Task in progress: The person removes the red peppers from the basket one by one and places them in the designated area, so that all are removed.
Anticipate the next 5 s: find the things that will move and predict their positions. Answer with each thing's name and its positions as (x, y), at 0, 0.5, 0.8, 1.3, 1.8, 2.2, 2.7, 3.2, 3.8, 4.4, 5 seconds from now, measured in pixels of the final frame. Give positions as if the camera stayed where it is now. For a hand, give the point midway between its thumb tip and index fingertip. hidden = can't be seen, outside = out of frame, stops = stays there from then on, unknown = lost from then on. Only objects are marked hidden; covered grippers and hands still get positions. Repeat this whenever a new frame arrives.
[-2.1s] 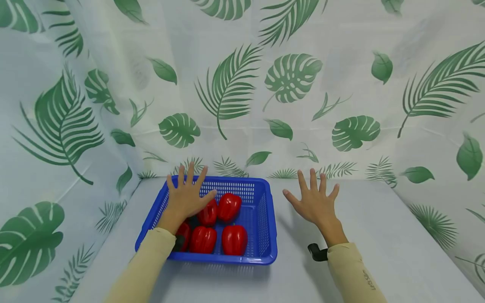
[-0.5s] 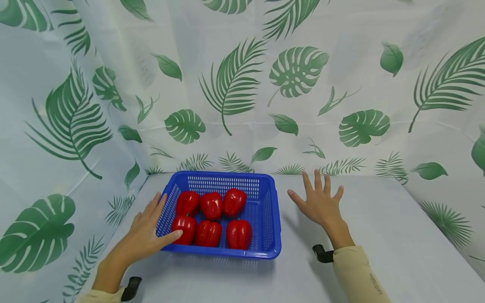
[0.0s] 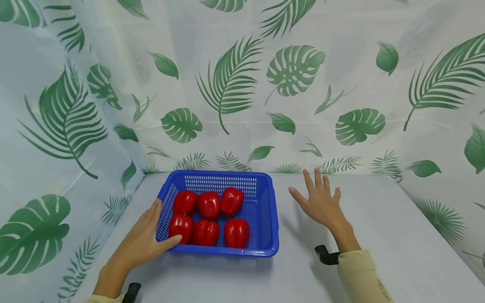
right hand: (306, 180) (304, 176) (300, 170) (287, 158) (265, 152) (255, 157) (247, 164) (245, 173) (240, 188) (240, 194) (240, 195)

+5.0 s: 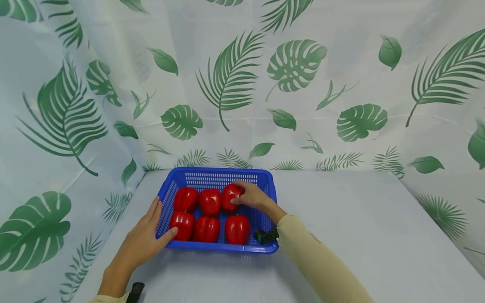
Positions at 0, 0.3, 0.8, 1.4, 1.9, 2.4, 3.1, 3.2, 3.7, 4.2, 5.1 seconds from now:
red bell pepper: (231, 199) (232, 198) (232, 198) (230, 197) (229, 190) (236, 180) (257, 171) (261, 170) (278, 174) (294, 180) (290, 200)
right hand: (241, 192) (241, 193) (240, 192) (239, 191) (240, 182) (247, 172) (269, 164) (272, 163) (290, 167) (305, 172) (301, 191)

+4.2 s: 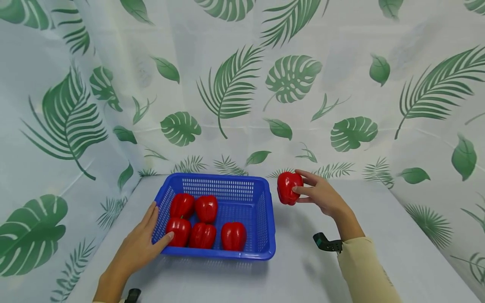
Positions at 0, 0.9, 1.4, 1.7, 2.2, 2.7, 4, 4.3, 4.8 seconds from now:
red bell pepper: (289, 188) (285, 207) stops
right hand: (300, 180) (296, 199) (295, 201) (296, 199) (303, 185) (302, 179) (277, 175) (267, 176) (249, 186)

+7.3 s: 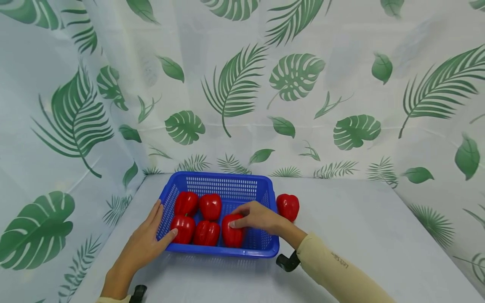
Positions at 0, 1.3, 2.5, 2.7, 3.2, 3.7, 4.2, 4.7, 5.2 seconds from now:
red bell pepper: (233, 231) (251, 214) (282, 214) (289, 216) (297, 220) (295, 229) (294, 237) (293, 240) (293, 241)
right hand: (238, 220) (260, 201) (291, 201) (297, 202) (304, 207) (302, 216) (301, 222) (299, 226) (298, 226)

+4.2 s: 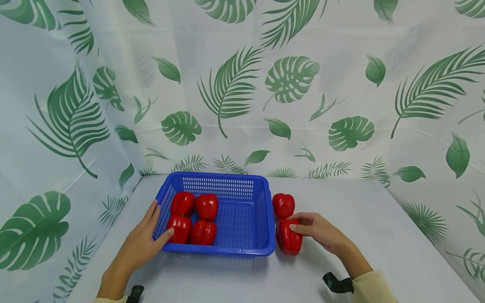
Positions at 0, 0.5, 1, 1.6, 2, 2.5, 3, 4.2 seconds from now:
right hand: (295, 222) (294, 226) (293, 227) (292, 227) (292, 229) (292, 227) (297, 221) (301, 200)

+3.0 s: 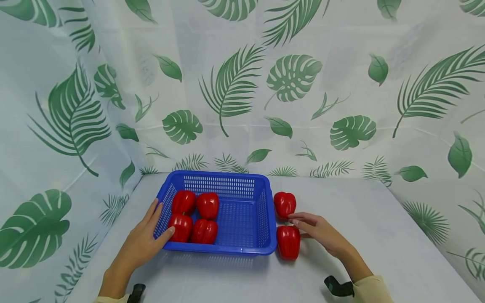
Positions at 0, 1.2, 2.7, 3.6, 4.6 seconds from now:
right hand: (298, 220) (302, 199) (279, 176) (260, 169) (238, 169)

